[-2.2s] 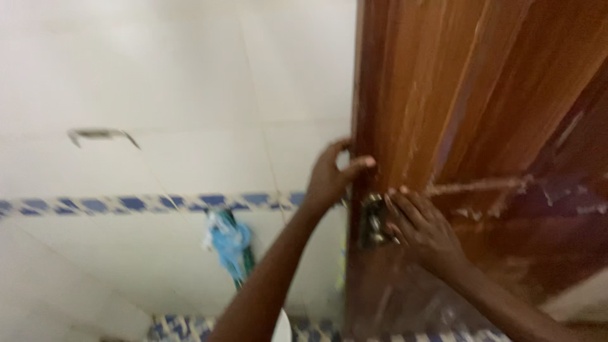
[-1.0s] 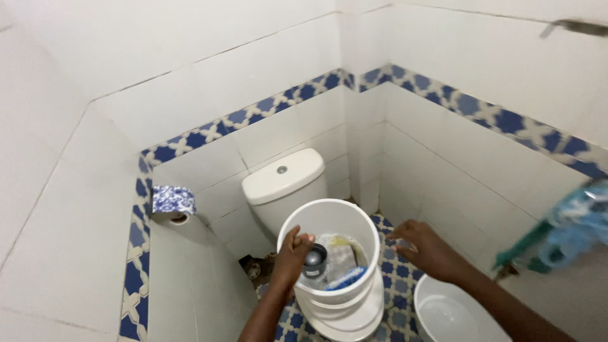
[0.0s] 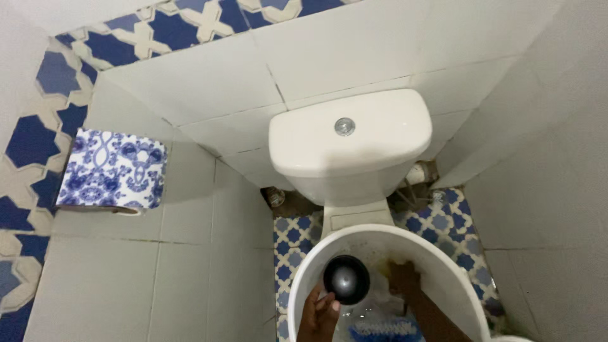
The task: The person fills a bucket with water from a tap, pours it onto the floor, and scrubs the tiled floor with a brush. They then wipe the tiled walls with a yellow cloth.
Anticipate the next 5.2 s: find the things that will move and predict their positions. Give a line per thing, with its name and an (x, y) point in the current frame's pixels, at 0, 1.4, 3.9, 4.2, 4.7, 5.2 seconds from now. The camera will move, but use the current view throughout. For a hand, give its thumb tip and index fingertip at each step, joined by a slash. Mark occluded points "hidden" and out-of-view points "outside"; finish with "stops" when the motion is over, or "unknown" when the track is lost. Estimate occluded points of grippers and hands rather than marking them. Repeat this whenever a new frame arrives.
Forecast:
yellow rubber glove used as a cloth: (392, 267) outside hidden hidden hidden hidden
left hand: (336, 304)/(318, 287) outside unknown
right hand: (389, 268)/(396, 258) outside unknown

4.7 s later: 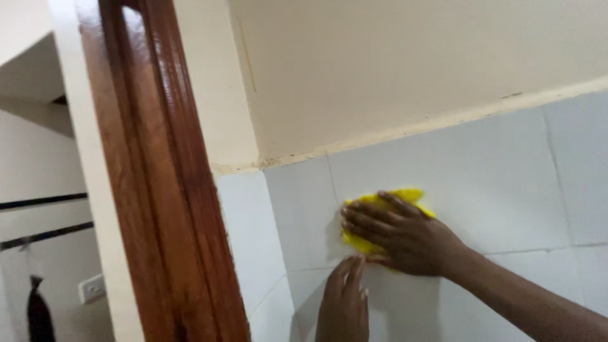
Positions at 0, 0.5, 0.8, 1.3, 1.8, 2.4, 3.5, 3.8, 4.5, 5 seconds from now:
yellow rubber glove used as a cloth: (382, 219) (446, 265) outside (517, 284) outside (582, 245) (605, 134) outside outside outside
left hand: (366, 294)/(359, 259) (408, 262)/(400, 230) (456, 215)/(443, 179) (455, 209)/(438, 172) (454, 209)/(441, 173) (455, 211)/(441, 174) (457, 212)/(442, 175) (458, 210)/(442, 175) outside outside
right hand: (364, 254)/(347, 209) (408, 312)/(396, 281) (590, 235)/(604, 181) (487, 316)/(479, 270) (578, 247)/outside (530, 271)/(543, 219) (547, 154)/(580, 100) outside outside outside

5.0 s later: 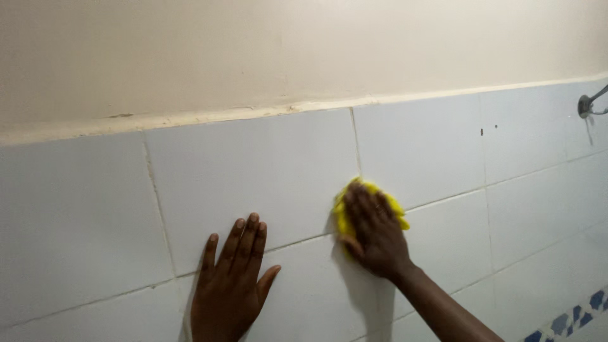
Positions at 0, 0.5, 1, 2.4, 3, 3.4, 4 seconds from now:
yellow rubber glove used as a cloth: (367, 210) (411, 141) (408, 182) outside outside outside (168, 226)
left hand: (280, 270)/(262, 224) (279, 267)/(261, 224) (279, 266)/(262, 222) (53, 283)/(94, 251) outside outside outside
right hand: (339, 233)/(350, 188) (390, 132)/(418, 102) (388, 172)/(421, 147) outside outside outside (134, 235)/(165, 185)

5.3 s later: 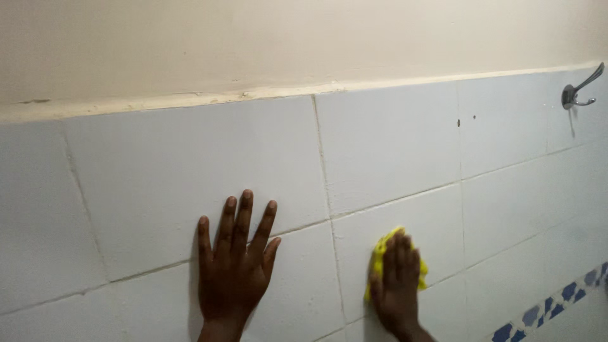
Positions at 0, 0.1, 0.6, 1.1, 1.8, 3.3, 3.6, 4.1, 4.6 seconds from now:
yellow rubber glove used as a cloth: (395, 263) (367, 267) (407, 234) (435, 188) (487, 193) (525, 129) (529, 161) (523, 206) (469, 251)
left hand: (278, 241)/(271, 202) (279, 239)/(272, 202) (332, 234)/(328, 195) (331, 238)/(327, 199) (419, 168)/(411, 131) (468, 155)/(464, 125) (471, 154)/(466, 124) (471, 154)/(468, 124) (467, 164)/(464, 133)
right hand: (371, 270)/(390, 236) (338, 289)/(356, 247) (381, 247)/(399, 210) (403, 200)/(428, 164) (469, 201)/(487, 169) (502, 141)/(511, 109) (503, 169)/(523, 140) (500, 226)/(508, 200) (449, 278)/(452, 246)

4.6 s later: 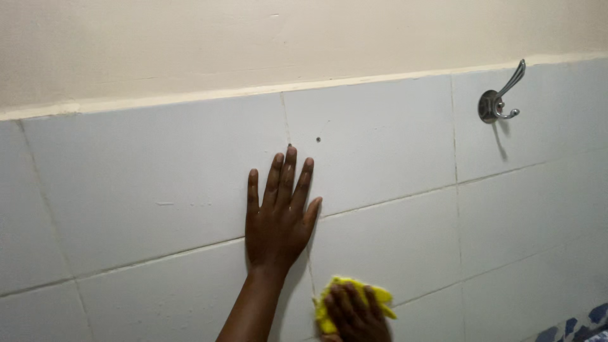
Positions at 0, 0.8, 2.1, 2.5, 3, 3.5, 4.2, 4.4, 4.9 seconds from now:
yellow rubber glove used as a cloth: (351, 302) (409, 292) outside outside outside outside outside (495, 297) (442, 201)
left hand: (318, 199)/(306, 158) (307, 230)/(296, 190) outside/(492, 327) outside outside outside (509, 332)/(473, 330) (473, 263)/(442, 252) (412, 212)/(408, 181)
right hand: (323, 335)/(328, 294) (393, 286)/(429, 269) outside outside outside outside outside (531, 272)/(490, 269) (419, 219)/(436, 183)

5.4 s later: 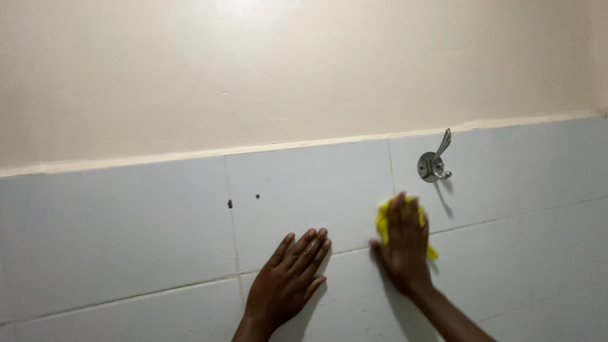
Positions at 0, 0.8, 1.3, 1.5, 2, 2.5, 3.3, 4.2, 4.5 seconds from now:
yellow rubber glove used as a cloth: (402, 222) (455, 306) outside outside (334, 301) (279, 313) (249, 210) (452, 230) (451, 156)
left hand: (326, 279)/(326, 238) (297, 308)/(301, 268) (293, 312)/(297, 274) (295, 315)/(300, 275) (283, 309)/(294, 273) (234, 318)/(260, 286) (208, 269)/(222, 230) (353, 224)/(363, 196) (356, 227)/(364, 199)
right hand: (374, 242)/(397, 204) (432, 295)/(469, 283) outside outside (303, 316)/(334, 281) outside/(258, 303) (226, 242)/(224, 196) (432, 231)/(455, 206) (444, 176)/(450, 146)

